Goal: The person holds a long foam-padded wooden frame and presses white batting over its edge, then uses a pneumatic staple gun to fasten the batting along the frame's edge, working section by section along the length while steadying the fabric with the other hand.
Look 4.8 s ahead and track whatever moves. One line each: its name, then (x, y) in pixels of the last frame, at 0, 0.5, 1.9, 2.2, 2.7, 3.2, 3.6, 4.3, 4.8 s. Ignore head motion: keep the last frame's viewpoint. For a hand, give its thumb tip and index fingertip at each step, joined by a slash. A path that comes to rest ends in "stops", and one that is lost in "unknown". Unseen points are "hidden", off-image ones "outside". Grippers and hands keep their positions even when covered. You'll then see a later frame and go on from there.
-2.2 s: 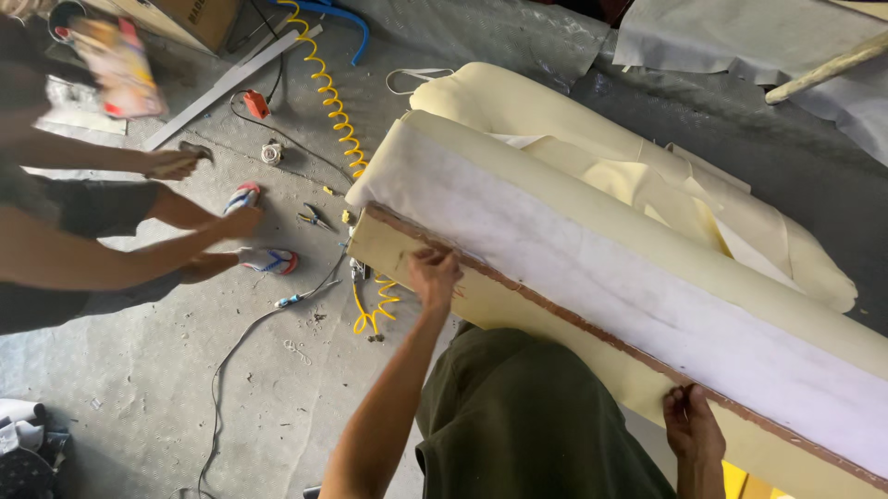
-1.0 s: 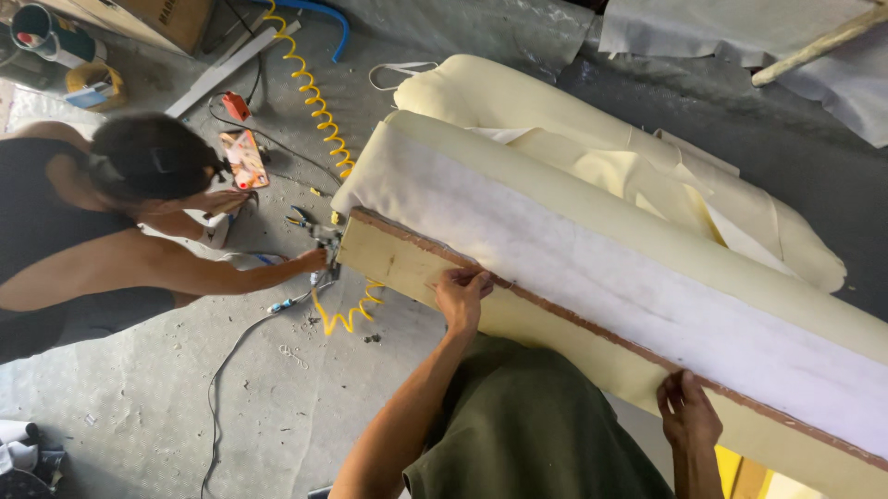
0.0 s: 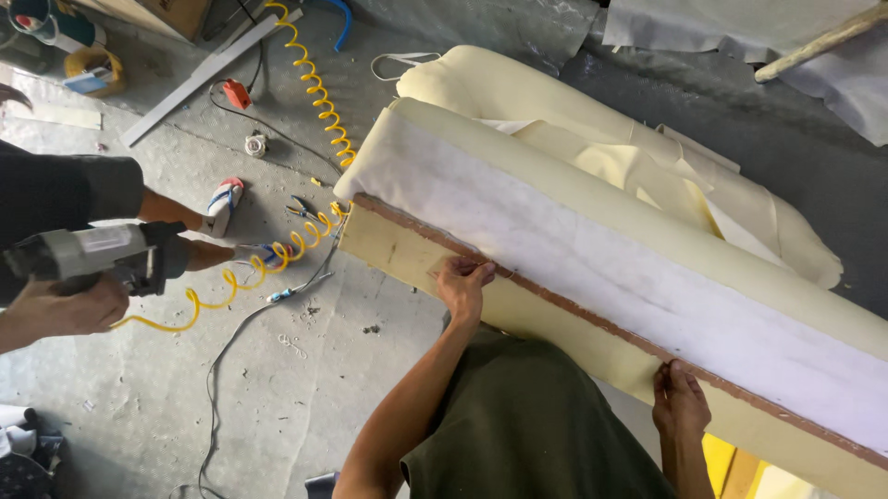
long brown tack strip: (608, 326) (605, 326) (639, 340) (640, 340) (651, 348) (647, 345) (662, 354) (498, 265) (495, 262)
left hand: (489, 262)/(474, 260) (489, 262)/(474, 260) (498, 269)/(482, 265) (496, 269)/(485, 265) (497, 264)/(487, 261) (498, 262)/(486, 267) (503, 264)/(487, 269) (407, 214)/(390, 215) (407, 213)/(392, 218)
right hand: (678, 362)/(679, 366) (675, 361)/(670, 366) (505, 261)/(524, 200) (508, 262)/(523, 200) (507, 273)/(525, 200) stops

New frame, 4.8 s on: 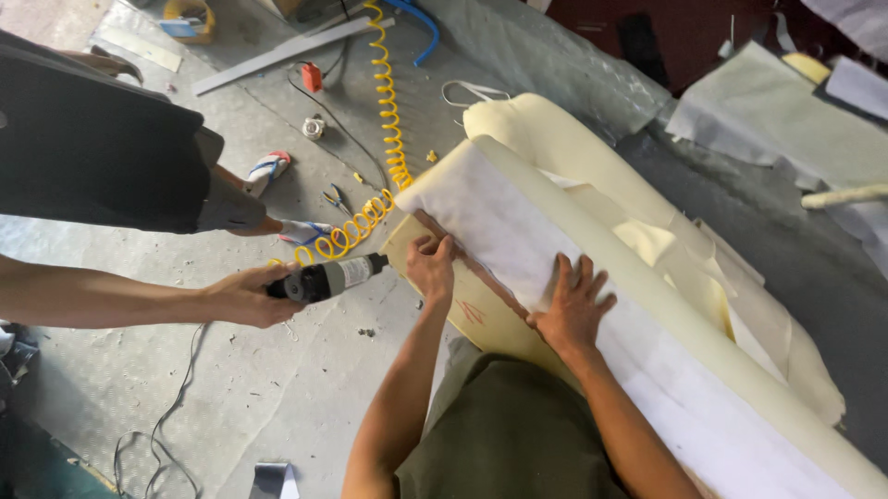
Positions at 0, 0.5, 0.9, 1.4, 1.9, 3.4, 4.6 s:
long brown tack strip: (518, 308) (599, 431) (532, 383) (542, 389) (538, 387) outside (568, 407)
cream upholstery cover with white backing: (622, 347) (620, 391) (559, 343) (574, 348) (593, 367) (544, 395) (619, 380)
left hand: (450, 237)/(434, 237) (500, 303)/(493, 301) (473, 294)/(475, 295) (490, 308)/(485, 307) (728, 492)/(752, 454) outside outside
right hand: (527, 321)/(564, 257) (564, 361)/(593, 335) outside outside outside outside outside

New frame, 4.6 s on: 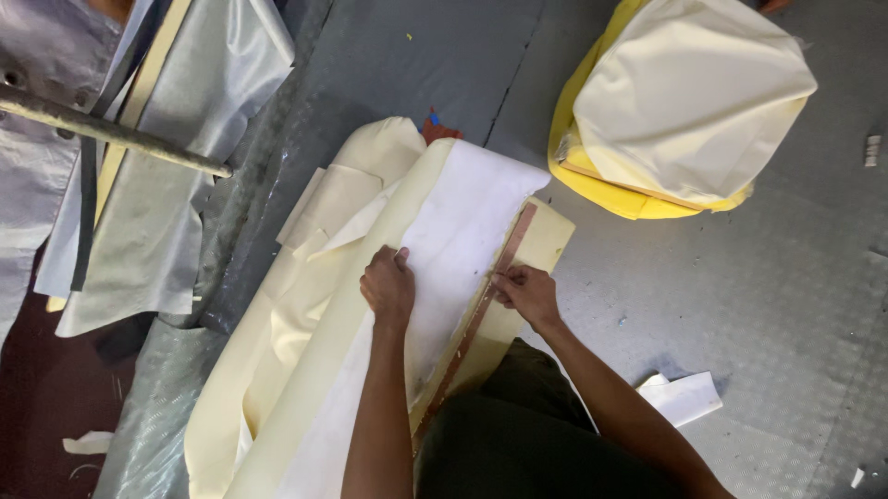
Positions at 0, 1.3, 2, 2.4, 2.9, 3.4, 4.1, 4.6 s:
pneumatic staple gun: hidden outside outside outside (502, 299) (742, 212) (620, 210) (607, 236)
long brown tack strip: (465, 340) (455, 353) (455, 353) (455, 353) (455, 353) (505, 255) (504, 273) (503, 297)
cream upholstery cover with white backing: (423, 305) (383, 338) (413, 319) (413, 319) (413, 319) (430, 304) (371, 337) (342, 334)
left hand: (403, 251)/(396, 261) outside outside (346, 477)/(309, 497) (564, 343)/(484, 296) (475, 302)/(464, 295) (525, 208)/(473, 167) (497, 204)/(466, 172)
right hand: (493, 277)/(500, 279) (389, 295)/(398, 285) outside outside (474, 341)/(484, 344) (701, 226)/(713, 236) (601, 224)/(604, 236) (589, 246)/(590, 252)

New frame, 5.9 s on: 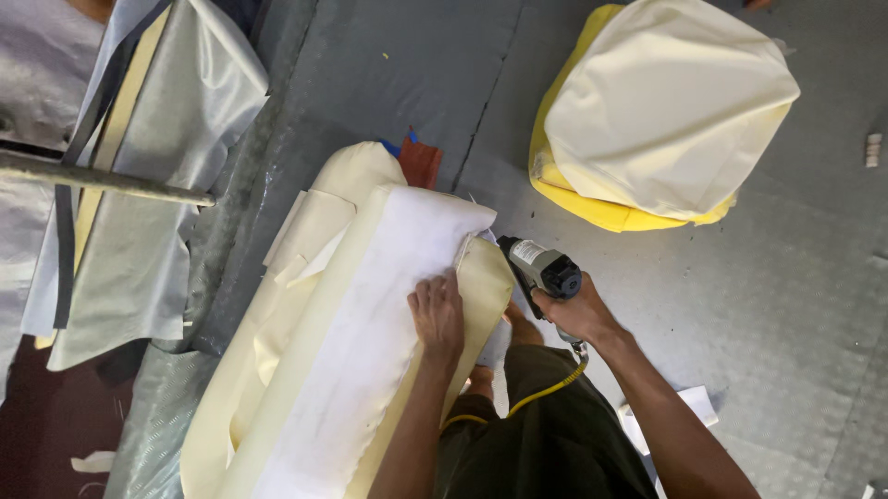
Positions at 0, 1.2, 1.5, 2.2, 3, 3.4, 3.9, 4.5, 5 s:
pneumatic staple gun: (541, 272) (522, 254) (522, 252) (523, 247) (529, 252) (524, 250) (529, 250) (520, 246) (535, 244)
long brown tack strip: hidden (400, 398) (400, 402) (393, 405) (385, 412) (385, 404) (391, 403) (377, 404) (375, 401)
cream upholstery cover with white backing: (358, 360) (382, 388) (385, 389) (387, 389) (398, 398) (406, 398) (419, 401) (430, 405) (435, 416)
left hand: (452, 292)/(450, 273) (472, 300)/(460, 272) (470, 307)/(462, 277) (472, 304)/(465, 271) (471, 303)/(465, 272) (468, 304)/(463, 273) (473, 305)/(467, 276) (457, 305)/(454, 278) (461, 297)/(455, 279)
right hand: (537, 295)/(542, 299) (526, 280)/(535, 281) (525, 278)/(537, 279) (529, 273)/(541, 269) (533, 276)/(536, 258) (530, 276)/(522, 260) (536, 276)/(543, 271) (515, 264)/(520, 252) (530, 268)/(542, 264)

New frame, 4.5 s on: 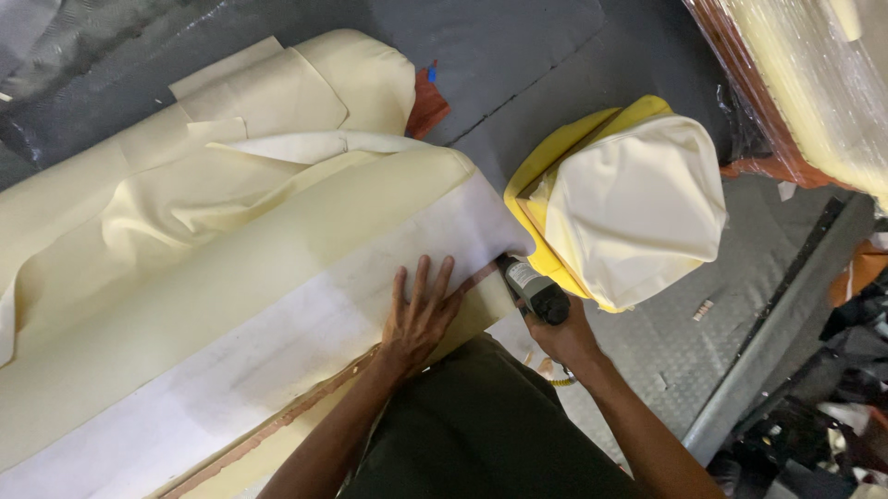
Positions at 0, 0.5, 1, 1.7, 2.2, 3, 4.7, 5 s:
pneumatic staple gun: (533, 291) (540, 293) (548, 296) (559, 291) (560, 289) (558, 289) (528, 280) (572, 297)
long brown tack strip: (333, 385) (333, 383) (295, 409) (275, 428) (273, 429) (273, 428) hidden (328, 436)
cream upholstery cover with white backing: (298, 347) (292, 345) (266, 368) (252, 383) (250, 383) (250, 381) (296, 306) (300, 389)
left hand: (447, 312)/(459, 286) (455, 307)/(458, 287) (459, 306)/(460, 285) (465, 304)/(464, 279) (463, 302)/(464, 275) (462, 303)/(461, 280) (480, 272)/(495, 246) (484, 297)/(513, 279)
right hand: (521, 305)/(528, 295) (526, 313)/(534, 312) (544, 321)/(545, 312) (551, 321)/(551, 309) (550, 321)/(553, 307) (547, 322)/(543, 295) (515, 289)/(522, 293) (556, 324)/(552, 308)

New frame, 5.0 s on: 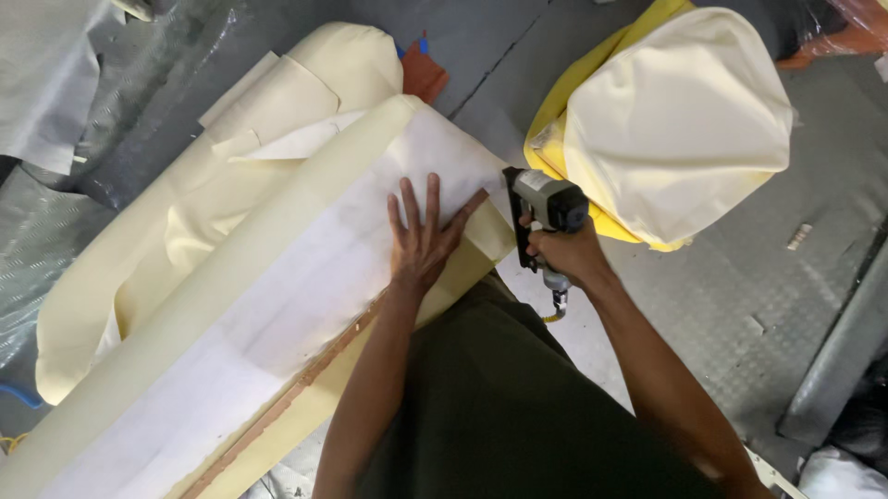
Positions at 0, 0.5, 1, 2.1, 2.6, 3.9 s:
pneumatic staple gun: (545, 208) (525, 235) (524, 240) (511, 228) (504, 223) (504, 219)
long brown tack strip: (316, 365) (307, 376) (296, 401) (318, 370) (321, 362) (331, 335)
cream upholstery cover with white backing: (284, 326) (286, 313) (301, 309) (288, 310) (289, 309) (292, 300)
right hand: (532, 239)/(527, 224) (520, 261)/(513, 249) (519, 266)/(517, 253) (512, 258)/(513, 250) (504, 251)/(504, 233) (510, 244)/(509, 230)

